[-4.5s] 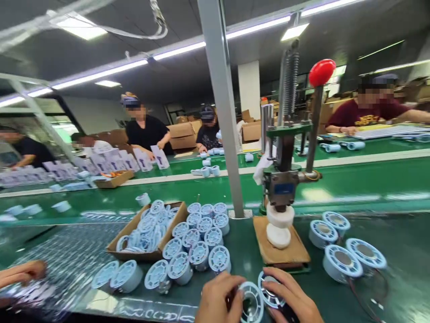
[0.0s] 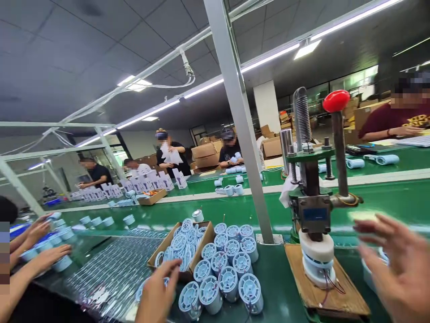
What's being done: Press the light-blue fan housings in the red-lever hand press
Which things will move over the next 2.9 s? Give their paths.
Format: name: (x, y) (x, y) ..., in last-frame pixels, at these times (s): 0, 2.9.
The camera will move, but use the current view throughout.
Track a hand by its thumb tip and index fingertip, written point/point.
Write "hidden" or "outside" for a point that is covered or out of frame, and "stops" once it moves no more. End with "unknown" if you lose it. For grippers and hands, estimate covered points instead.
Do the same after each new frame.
left hand: (180, 266)/(185, 261) outside/(293, 306)
right hand: (353, 237)/(367, 205) (226, 224)/(218, 211)

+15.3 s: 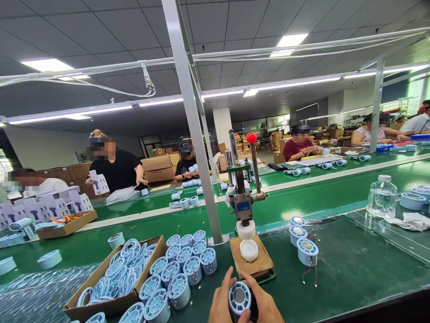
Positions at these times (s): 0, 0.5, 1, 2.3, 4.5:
light-blue fan housing: (240, 301) (240, 269) (241, 244) (249, 248) hidden
press lever with red knob: (251, 138) (251, 138) (251, 138) (280, 140) (270, 130)

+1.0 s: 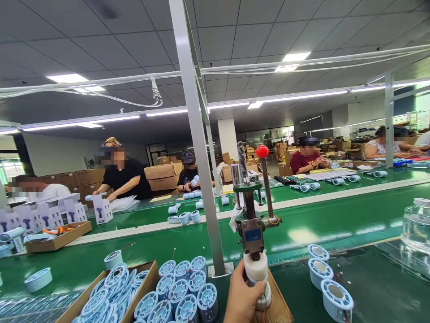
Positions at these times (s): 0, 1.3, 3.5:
light-blue fan housing: (251, 282) (262, 288) hidden
press lever with red knob: (262, 152) (299, 155) (284, 143)
left hand: (265, 286)/(255, 261) (266, 293)/(253, 266) (158, 250)/(156, 246)
right hand: (244, 279)/(240, 261) (287, 167)/(280, 162) (253, 271)/(257, 286)

